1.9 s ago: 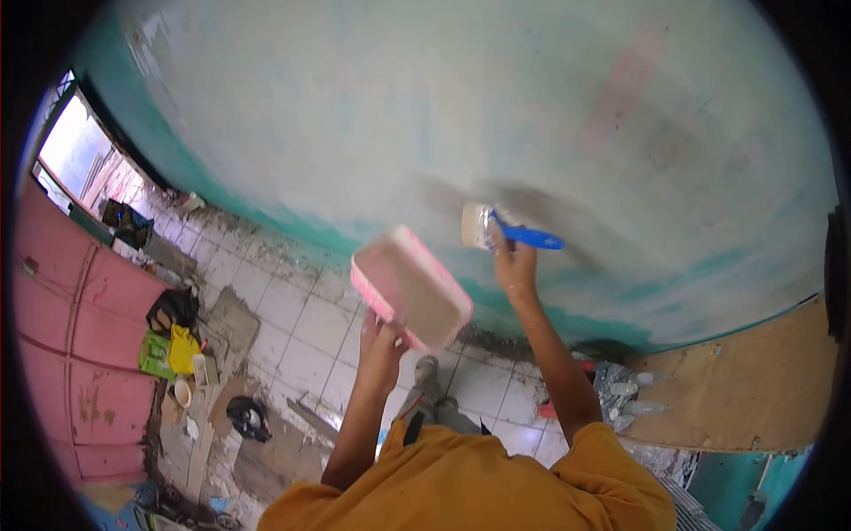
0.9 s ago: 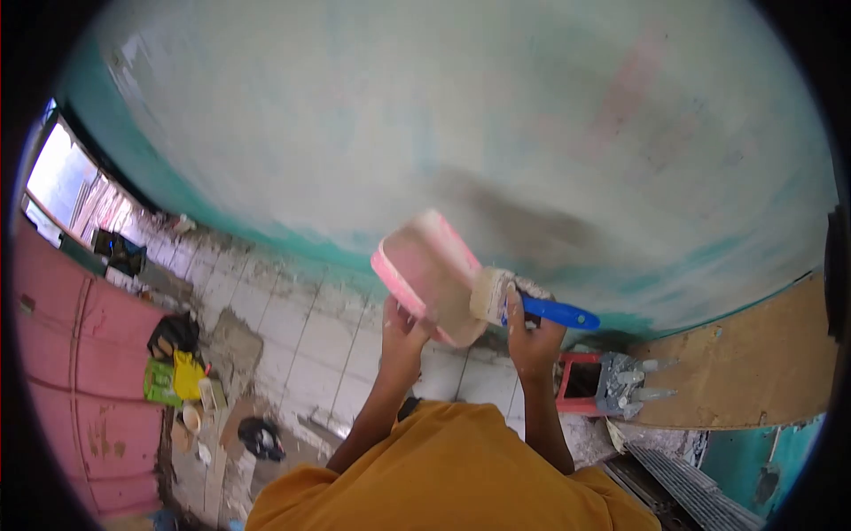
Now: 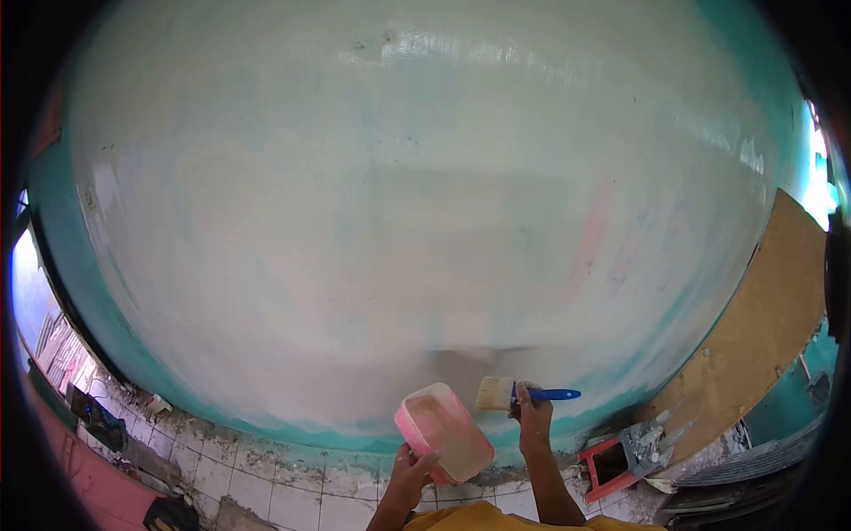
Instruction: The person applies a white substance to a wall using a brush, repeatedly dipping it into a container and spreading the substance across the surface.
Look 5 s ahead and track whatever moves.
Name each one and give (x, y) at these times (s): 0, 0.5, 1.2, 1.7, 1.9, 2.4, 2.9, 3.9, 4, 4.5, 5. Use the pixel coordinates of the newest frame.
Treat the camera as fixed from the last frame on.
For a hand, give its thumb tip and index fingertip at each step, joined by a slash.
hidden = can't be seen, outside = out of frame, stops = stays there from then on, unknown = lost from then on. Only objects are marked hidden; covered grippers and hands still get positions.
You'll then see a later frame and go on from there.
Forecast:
pink plastic paint container: (444, 433) (438, 426) (415, 409) (404, 403) (398, 410) (418, 437) (400, 469) (301, 436) (300, 435) (293, 431) (289, 432)
blue-handled paintbrush: (524, 393) (560, 114) (417, 125) outside (412, 164) (414, 17) (389, 247) (392, 236) (387, 244) (370, 295) (349, 330)
left hand: (434, 453)/(422, 442) (421, 444)/(421, 430) (397, 425)/(402, 415) (388, 422)/(393, 412) (383, 427)/(387, 419) (411, 457)/(409, 447) (395, 490)/(389, 481) (283, 452)/(293, 444) (281, 451)/(292, 442) (276, 447)/(286, 439) (270, 447)/(285, 440)
right hand: (519, 387)/(518, 387) (542, 113)/(544, 91) (435, 121)/(411, 109) outside (417, 162)/(414, 154) (418, 34)/(423, 25) (404, 251)/(400, 242) (391, 241)/(385, 230) (396, 241)/(386, 228) (378, 304)/(366, 284) (361, 336)/(336, 319)

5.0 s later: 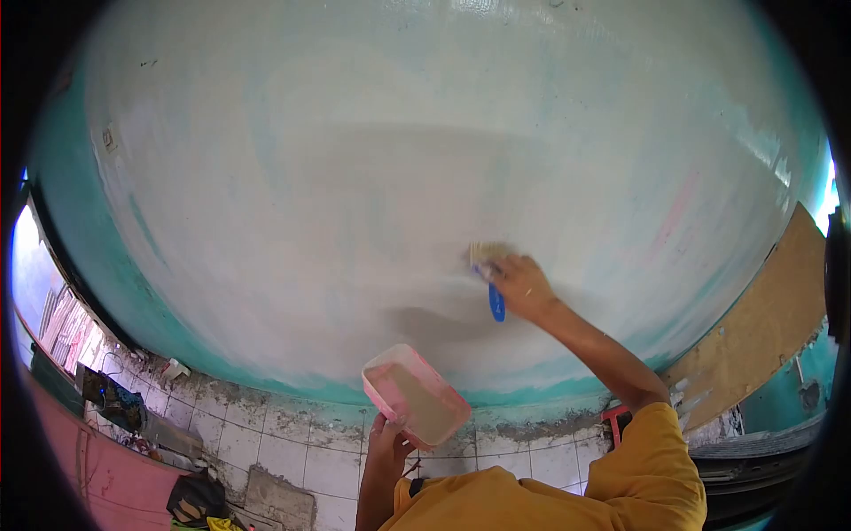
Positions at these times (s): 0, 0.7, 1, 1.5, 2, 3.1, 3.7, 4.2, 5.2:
pink plastic paint container: (415, 396) (414, 401) (416, 399) (435, 393) (453, 376) (468, 367) (464, 372) (425, 374) (344, 345)
blue-handled paintbrush: (489, 277) (482, 279) (564, 97) (531, 218) outside outside outside (507, 59) (417, 228)
left hand: (400, 418)/(402, 406) (402, 422)/(404, 409) (404, 421)/(401, 410) (420, 414)/(419, 400) (439, 401)/(442, 385) (461, 387)/(455, 378) (457, 393)/(446, 386) (407, 392)/(412, 385) (326, 366)/(328, 354)
right hand: (500, 285)/(478, 265) (494, 284)/(474, 270) (564, 106)/(570, 94) (542, 216)/(526, 198) outside outside outside (515, 53)/(505, 42) (407, 241)/(405, 220)

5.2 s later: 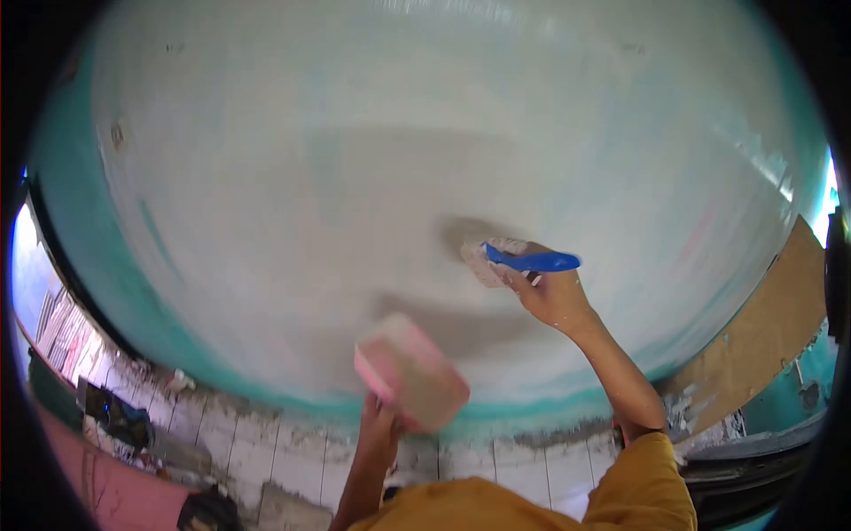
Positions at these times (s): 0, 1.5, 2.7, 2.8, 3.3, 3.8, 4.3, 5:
pink plastic paint container: (411, 373) (431, 398) (465, 436) (455, 431) (420, 395) (408, 375) (406, 376) (381, 369)
blue-handled paintbrush: (512, 260) (532, 382) (560, 358) (586, 295) outside outside (482, 152) (445, 153)
left hand: (397, 397)/(390, 382) (456, 433)/(418, 410) (464, 466)/(445, 447) (453, 462)/(435, 442) (413, 426)/(405, 409) (397, 399)/(390, 386) (396, 401)/(392, 389) (369, 390)/(368, 376)
right hand: (502, 273)/(498, 251) (519, 385)/(520, 375) (565, 353)/(562, 346) (586, 293)/(586, 278) outside (512, 1)/(550, 7) (495, 159)/(482, 143) (463, 155)/(440, 142)

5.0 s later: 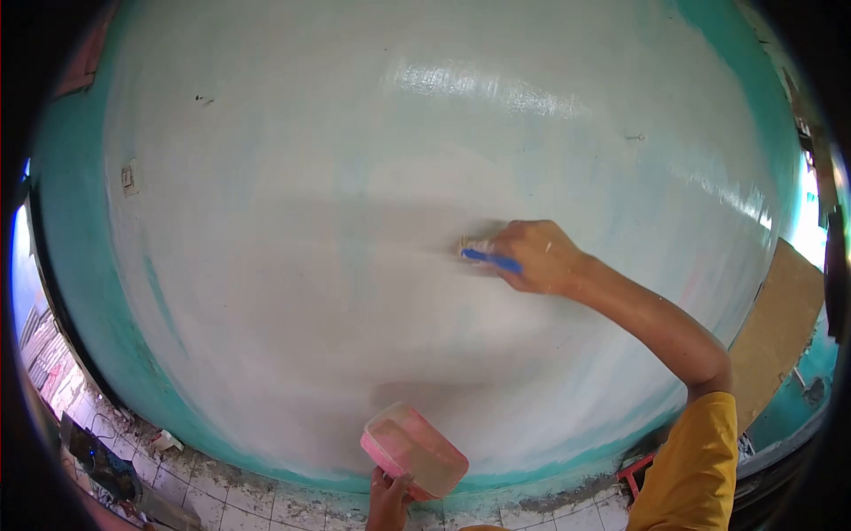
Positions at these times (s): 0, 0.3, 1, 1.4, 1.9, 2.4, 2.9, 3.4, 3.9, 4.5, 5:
pink plastic paint container: (414, 451) (402, 451) (393, 454) (382, 458) (373, 466) (374, 470) (361, 471) (348, 468) (376, 456) (419, 502) (389, 506)
blue-handled paintbrush: (485, 256) (521, 38) (482, 27) (421, 186) (384, 235) (388, 56) (370, 42) (348, 283) (466, 445) (489, 513) (480, 510)
left hand: (405, 472)/(399, 459) (395, 471)/(388, 459) (379, 472)/(376, 463) (368, 479)/(369, 469) (360, 487)/(364, 479) (363, 489)/(362, 477) (350, 490)/(350, 480) (343, 490)/(339, 480) (380, 488)/(361, 465) outside/(400, 510) outside/(372, 515)
right hand: (502, 258)/(481, 246) (514, 54)/(523, 45) (470, 39)/(483, 27) (423, 197)/(426, 184) (397, 236)/(388, 230) (399, 59)/(407, 54) (361, 50)/(397, 50) (358, 297)/(347, 279) (459, 447)/(457, 430) (473, 518)/(478, 508) (467, 511)/(470, 503)

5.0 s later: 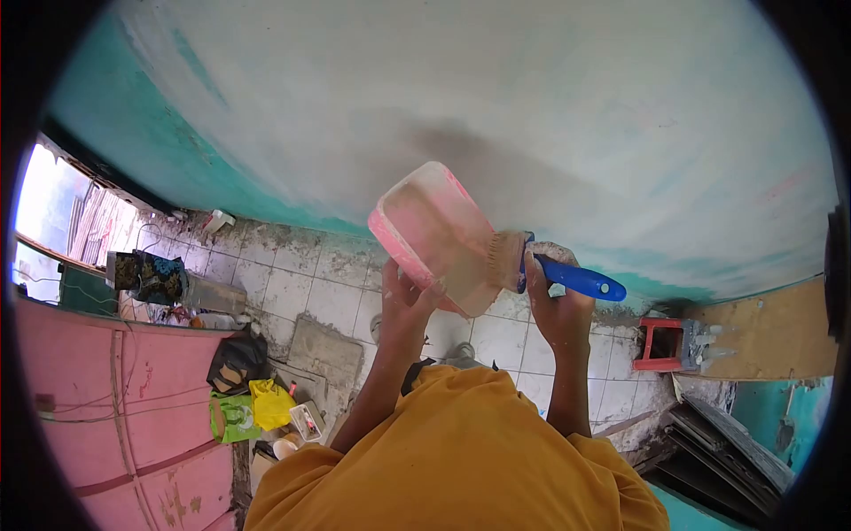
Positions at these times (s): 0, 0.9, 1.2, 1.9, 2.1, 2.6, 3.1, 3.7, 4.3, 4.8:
pink plastic paint container: (435, 239) (310, 206) (318, 192) (334, 173) (321, 166) (283, 155) (287, 165) (253, 167) (247, 172) (241, 179)
blue-handled paintbrush: (545, 268) (361, 165) (415, 135) hidden hidden hidden hidden hidden outside (245, 12)
left hand: (439, 281)/(412, 250) (297, 232)/(297, 216) (300, 216)/(304, 202) (306, 200)/(317, 192) (303, 194)/(315, 187) (262, 174)/(274, 172) (261, 187)/(278, 179) (234, 186)/(247, 177) (229, 193)/(240, 184) (224, 201)/(235, 191)
right hand: (530, 264)/(536, 255) (350, 165)/(354, 157) (406, 123)/(418, 126) unknown

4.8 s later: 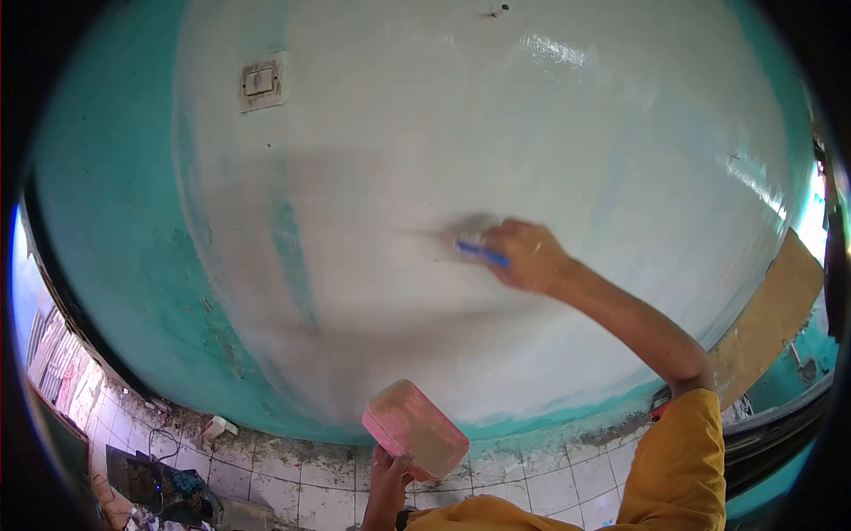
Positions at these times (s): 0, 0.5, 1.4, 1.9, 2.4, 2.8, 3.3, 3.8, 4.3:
pink plastic paint container: (415, 429) (408, 435) (402, 432) (397, 425) (396, 422) (406, 425) (397, 431) (395, 435) (395, 440)
blue-handled paintbrush: (477, 250) (462, 218) (453, 134) (449, 181) (463, 104) outside (438, 63) (392, 160) (380, 1)
left hand: (407, 455)/(396, 440) (402, 462)/(389, 446) (398, 457)/(386, 442) (391, 451)/(379, 436) (389, 449)/(382, 435) (402, 452)/(392, 437) (390, 457)/(379, 436) (384, 459)/(374, 439) (387, 465)/(378, 448)
right hand: (495, 258)/(466, 239) (485, 219)/(451, 201) (458, 140)/(470, 133) (460, 191)/(451, 177) (483, 107)/(465, 99) outside (430, 72)/(458, 68) (417, 154)/(415, 148) (404, 2)/outside

